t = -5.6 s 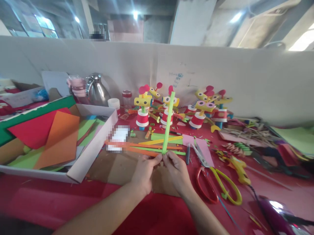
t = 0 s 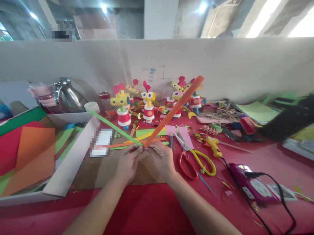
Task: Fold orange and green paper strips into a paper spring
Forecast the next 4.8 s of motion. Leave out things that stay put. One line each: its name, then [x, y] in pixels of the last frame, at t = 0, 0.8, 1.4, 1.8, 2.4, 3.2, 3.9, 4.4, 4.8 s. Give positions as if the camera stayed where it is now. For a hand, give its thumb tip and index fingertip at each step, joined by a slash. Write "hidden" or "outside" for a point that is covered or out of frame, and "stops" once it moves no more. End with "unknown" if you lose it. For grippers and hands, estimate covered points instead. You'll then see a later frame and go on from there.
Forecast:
left hand: [144, 147]/[140, 147] [142, 146]/[138, 146] [146, 147]/[144, 147] [139, 143]/[135, 145] [144, 147]/[140, 145] stops
right hand: [147, 147]/[143, 149] [144, 148]/[142, 146] [148, 148]/[147, 150] [154, 143]/[151, 138] [145, 148]/[145, 151] [144, 149]/[142, 148] [147, 144]/[146, 145] [147, 145]/[145, 148] [147, 146]/[144, 145]

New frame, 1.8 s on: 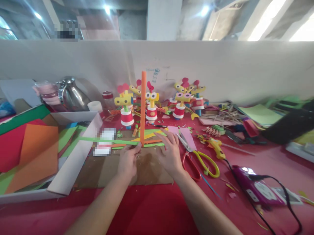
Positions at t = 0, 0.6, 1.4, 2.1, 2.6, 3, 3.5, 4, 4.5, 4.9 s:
interfolded orange and green paper strips: [142, 143] [146, 145] [146, 145] [150, 144] [150, 145] [150, 144] [149, 142] [149, 146] [146, 146] [151, 145]
left hand: [143, 143]/[139, 145] [148, 147]/[144, 144] [147, 146]/[144, 145] [149, 148]/[145, 143] [150, 147]/[148, 146] [149, 145]/[147, 145] [148, 145]/[146, 143] [150, 147]/[149, 148] [147, 147]/[144, 145] [150, 146]/[148, 145]
right hand: [157, 143]/[155, 138] [148, 148]/[149, 151] [148, 149]/[146, 148] [151, 144]/[150, 145] [151, 145]/[149, 148] [151, 146]/[148, 145] [151, 145]/[150, 147] [152, 148]/[150, 151] [147, 149]/[147, 149] [151, 146]/[152, 150]

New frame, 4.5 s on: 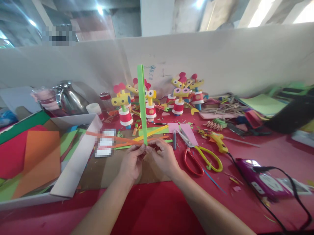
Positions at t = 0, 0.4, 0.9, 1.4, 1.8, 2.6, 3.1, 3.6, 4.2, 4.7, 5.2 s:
right hand: [147, 147]/[147, 147] [151, 144]/[152, 149] [151, 145]/[153, 150] [152, 141]/[151, 144] [155, 138]/[153, 144] [151, 147]/[152, 156] [149, 148]/[151, 153] [151, 147]/[151, 154] [149, 148]/[148, 144] [150, 144]/[150, 146] [149, 143]/[151, 147]

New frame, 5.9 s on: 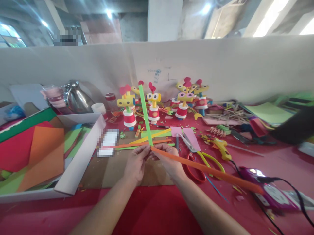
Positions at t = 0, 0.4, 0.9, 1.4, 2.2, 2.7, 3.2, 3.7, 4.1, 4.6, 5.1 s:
interfolded orange and green paper strips: [151, 146] [150, 145] [149, 144] [147, 146] [152, 146] [153, 146] [153, 147] [150, 146] [153, 147] [153, 150] [149, 156]
left hand: [153, 146]/[152, 147] [151, 145]/[150, 145] [152, 145]/[152, 145] [149, 146]/[148, 146] [153, 147]/[152, 145] [153, 148]/[150, 146] [155, 149]/[153, 148] [150, 147]/[145, 145] [154, 149]/[150, 147] [156, 149]/[155, 150] [158, 156]/[152, 155]
right hand: [152, 147]/[153, 149] [150, 148]/[149, 148] [151, 147]/[149, 149] [152, 145]/[152, 151] [155, 145]/[153, 146] [155, 147]/[152, 149] [155, 149]/[154, 146] [152, 149]/[151, 153] [155, 148]/[155, 155] [153, 146]/[153, 152] [169, 135]/[172, 141]

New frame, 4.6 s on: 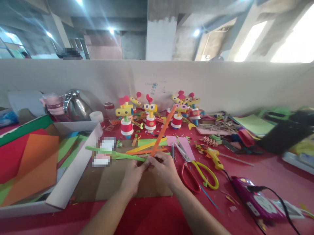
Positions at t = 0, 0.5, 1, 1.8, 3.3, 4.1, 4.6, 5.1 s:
interfolded orange and green paper strips: [149, 159] [145, 165] [146, 161] [147, 155] stops
left hand: [152, 159]/[151, 159] [154, 165]/[148, 165] unknown
right hand: [149, 155]/[149, 162] [164, 144]/[167, 150] unknown

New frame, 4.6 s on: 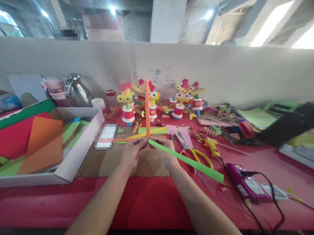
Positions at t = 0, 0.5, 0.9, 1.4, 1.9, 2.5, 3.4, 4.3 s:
right hand: [148, 142]/[148, 138] [150, 139]/[149, 139] [150, 141]/[150, 145] [152, 137]/[152, 145] [149, 140]/[149, 139] stops

